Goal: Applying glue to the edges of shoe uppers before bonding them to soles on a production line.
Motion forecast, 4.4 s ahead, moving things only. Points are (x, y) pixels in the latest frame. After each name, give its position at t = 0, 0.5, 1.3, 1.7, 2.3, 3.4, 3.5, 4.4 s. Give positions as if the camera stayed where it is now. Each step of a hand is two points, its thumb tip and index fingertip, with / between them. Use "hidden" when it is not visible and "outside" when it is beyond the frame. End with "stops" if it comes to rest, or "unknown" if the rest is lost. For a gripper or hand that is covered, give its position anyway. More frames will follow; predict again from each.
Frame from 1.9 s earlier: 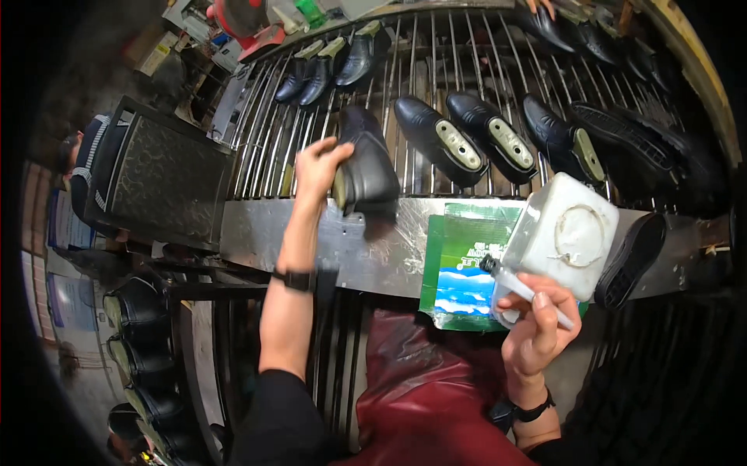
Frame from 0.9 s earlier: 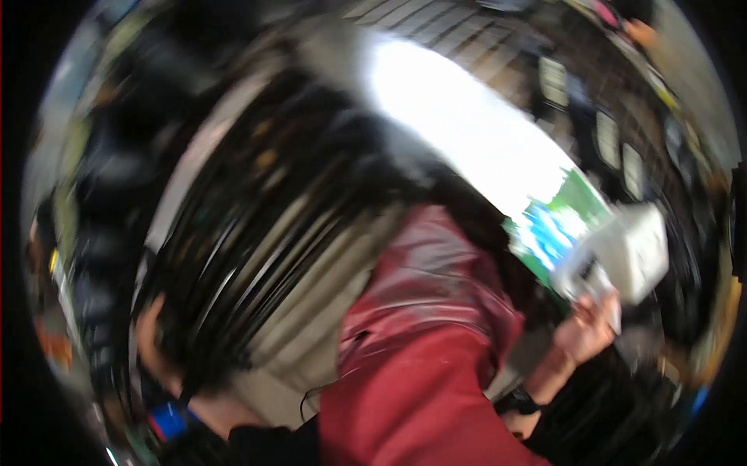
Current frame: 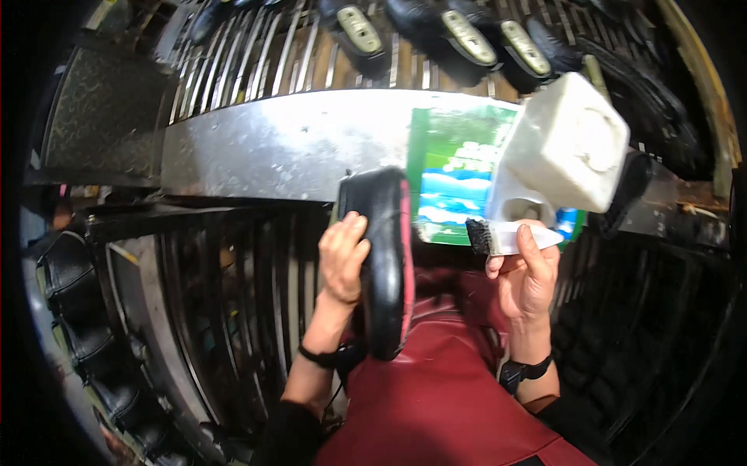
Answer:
white-handled glue brush: (511, 236) (442, 164) (446, 371) (468, 354) (491, 215) (510, 258) (488, 284) (481, 357)
black leather shoe upper on a last: (381, 256) (377, 247) (381, 255) (392, 251) (389, 157) (401, 276) (396, 277) (382, 239)
left hand: (366, 253)/(365, 242) (367, 252)/(367, 244) (368, 243)/(368, 221) (370, 231)/(373, 197) (385, 194)/(374, 126) (362, 304)/(372, 258) (358, 296)/(375, 256) (344, 221)/(381, 216)
right hand: (529, 226)/(516, 227) (428, 160)/(432, 164) (438, 379)/(432, 368) (451, 359)/(456, 345) (483, 228)/(485, 208) (522, 249)/(509, 254) (492, 281)/(488, 282) (470, 368)/(472, 353)

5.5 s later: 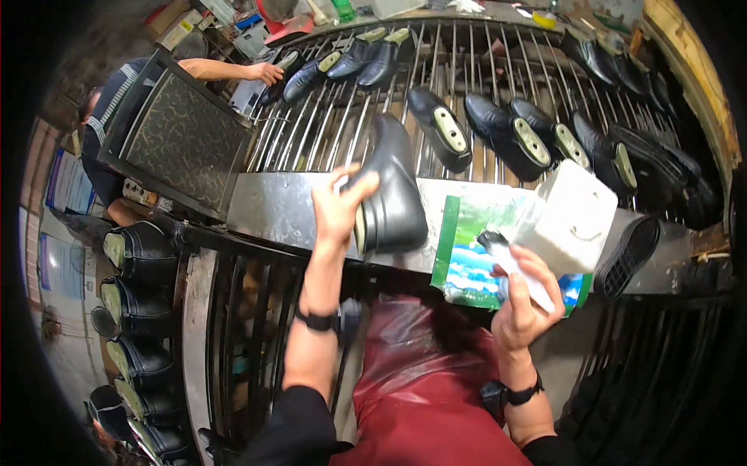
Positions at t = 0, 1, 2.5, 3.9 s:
white-handled glue brush: (516, 270) (547, 252) (463, 253) (459, 381)
black leather shoe upper on a last: (389, 192) hidden (417, 150) (417, 150)
left hand: (373, 178)/(365, 169) (233, 464)/outside (401, 308)/(399, 301) (399, 291)/(406, 267)
right hand: (514, 275)/(522, 261) (583, 269)/(570, 246) (453, 251)/(457, 249) (449, 388)/(450, 374)

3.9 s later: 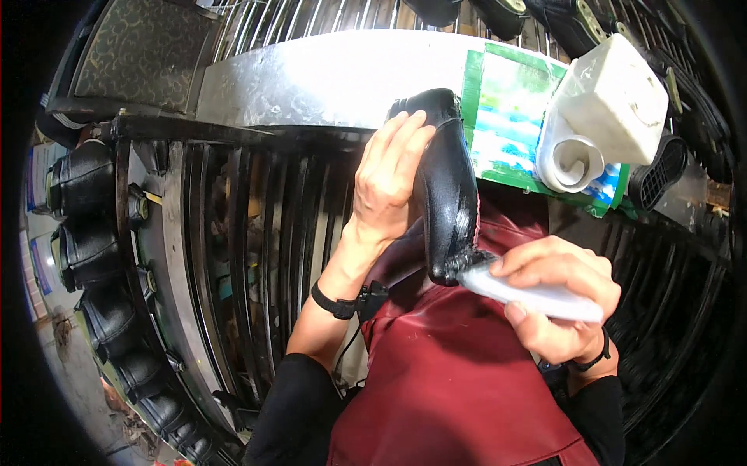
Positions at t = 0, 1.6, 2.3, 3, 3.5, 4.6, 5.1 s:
white-handled glue brush: (525, 290) (571, 196) (541, 267) (582, 126) (577, 139) (597, 157) (587, 187)
black leather shoe upper on a last: (444, 184) (453, 203) (437, 166) (436, 146) (378, 28) outside outside
black leather shoe upper on a last: hidden hidden hidden hidden hidden (264, 425) (305, 243)
left hand: (416, 163)/(428, 128) (421, 224)/(436, 173) (405, 147)/(431, 141) (451, 164)/(451, 136) (342, 5)/(350, 8) (242, 408)/(237, 402) (277, 242)/(304, 192)
right hand: (509, 301)/(513, 279) (582, 191)/(572, 196) (522, 272)/(535, 254) (571, 143)/(567, 106) (569, 143)/(578, 130) (628, 176)/(617, 159) (588, 179)/(586, 176)

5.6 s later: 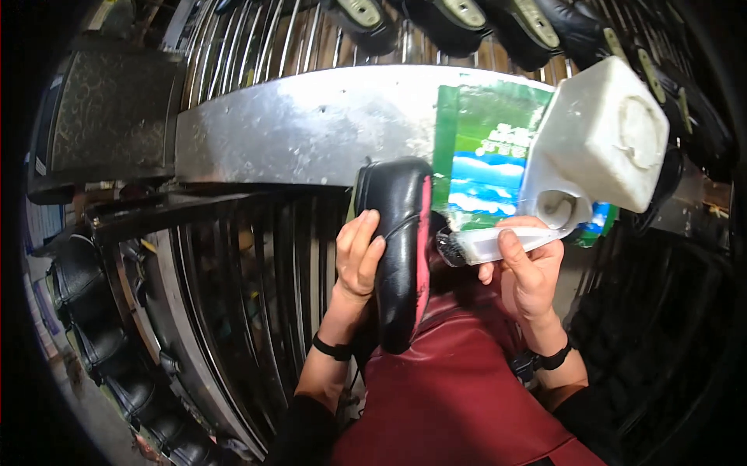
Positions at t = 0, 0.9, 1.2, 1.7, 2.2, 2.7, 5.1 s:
white-handled glue brush: (496, 243) (461, 352) (502, 337) (507, 367) (527, 204) (566, 227) (595, 274)
black leather shoe upper on a last: (397, 247) (399, 255) (407, 267) (420, 242) (388, 132) (415, 235) (439, 224)
left hand: (383, 241)/(381, 234) (389, 237)/(389, 218) (392, 238)/(391, 211) (392, 207)/(391, 162) (389, 187)/(382, 101) (398, 284)/(385, 219) (416, 213)/(429, 187)
right hand: (512, 231)/(503, 225) (454, 359)/(452, 348) (488, 352)/(488, 336) (491, 378)/(502, 365) (523, 211)/(527, 195) (575, 219)/(568, 216) (567, 284)/(573, 257)

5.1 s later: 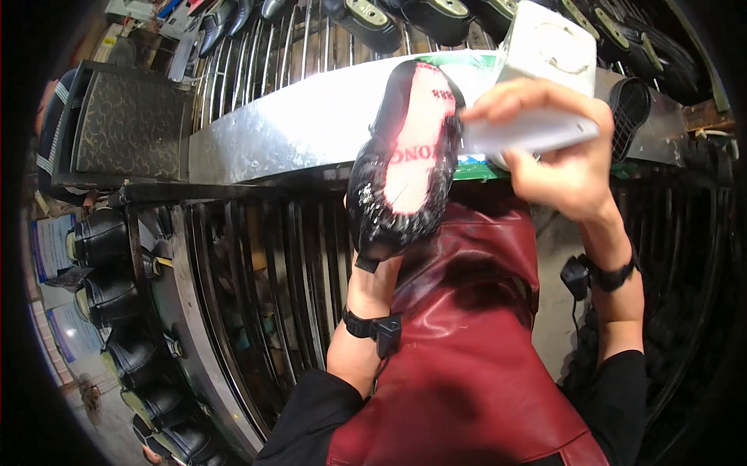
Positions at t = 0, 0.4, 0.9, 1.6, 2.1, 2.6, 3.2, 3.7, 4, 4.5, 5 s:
white-handled glue brush: (525, 132) (508, 103) (536, 137) (555, 157) (541, 157) (535, 163) (433, 147) (439, 145) (445, 245) (465, 247) (465, 218)
black leather shoe upper on a last: (405, 161) (369, 162) (315, 44) (355, 26) stops
black leather shoe upper on a last: (98, 236) (98, 236) (98, 236) (102, 238) (134, 246) (369, 212) (388, 208) (388, 209) (386, 210) (394, 213) (393, 173)
left hand: (390, 165)/(399, 145) (317, 166)/(357, 143) (322, 19)/(293, 30) (88, 208)/(95, 222) (142, 291)/(131, 266) (321, 179)/(347, 157) (376, 213)/(372, 203) (377, 210)/(372, 198) (373, 203)/(370, 189) (374, 197)/(374, 173) (359, 157)/(356, 119)
right hand: (507, 153)/(491, 118) (498, 108)/(506, 93) (533, 146)/(540, 128) (569, 160)/(559, 144) (537, 151)/(537, 148) (536, 156)/(530, 157) (426, 143)/(428, 139) (433, 144)/(433, 144) (438, 252)/(439, 244) (467, 245)/(460, 242) (456, 256)/(465, 212)

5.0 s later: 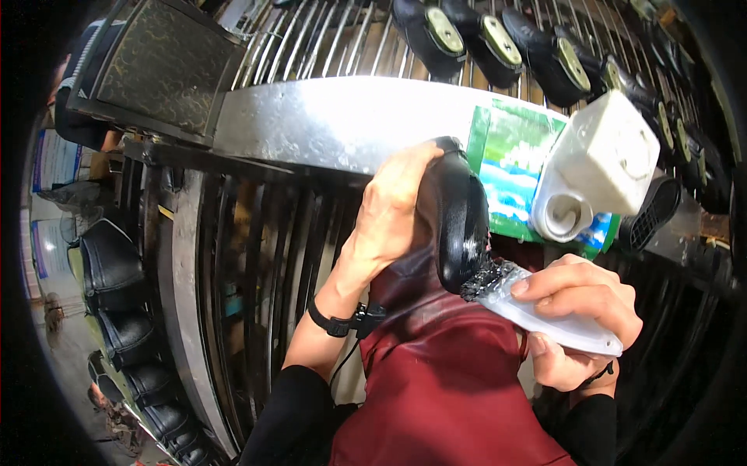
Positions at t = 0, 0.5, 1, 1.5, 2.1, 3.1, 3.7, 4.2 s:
white-handled glue brush: (542, 310) (551, 225) (574, 238) (556, 266) (525, 332) (562, 226) (589, 217) (592, 253)
black leather shoe upper on a last: (455, 216) (429, 123) (455, 237) (458, 252) (452, 230) (461, 220) (393, 30) (531, 27)
left hand: (425, 188)/(437, 151) (422, 181)/(412, 117) (423, 277)/(426, 223) (420, 267)/(438, 228) (422, 212)/(444, 202) (430, 225)/(449, 204) (392, 23)/(361, 24) unknown
right hand: (525, 338)/(544, 305) (556, 219)/(554, 213) (597, 231)/(581, 233) (566, 264)/(557, 264) (516, 338)/(525, 322) (556, 233)/(560, 212) (587, 224)/(593, 213) (590, 259)/(593, 247)

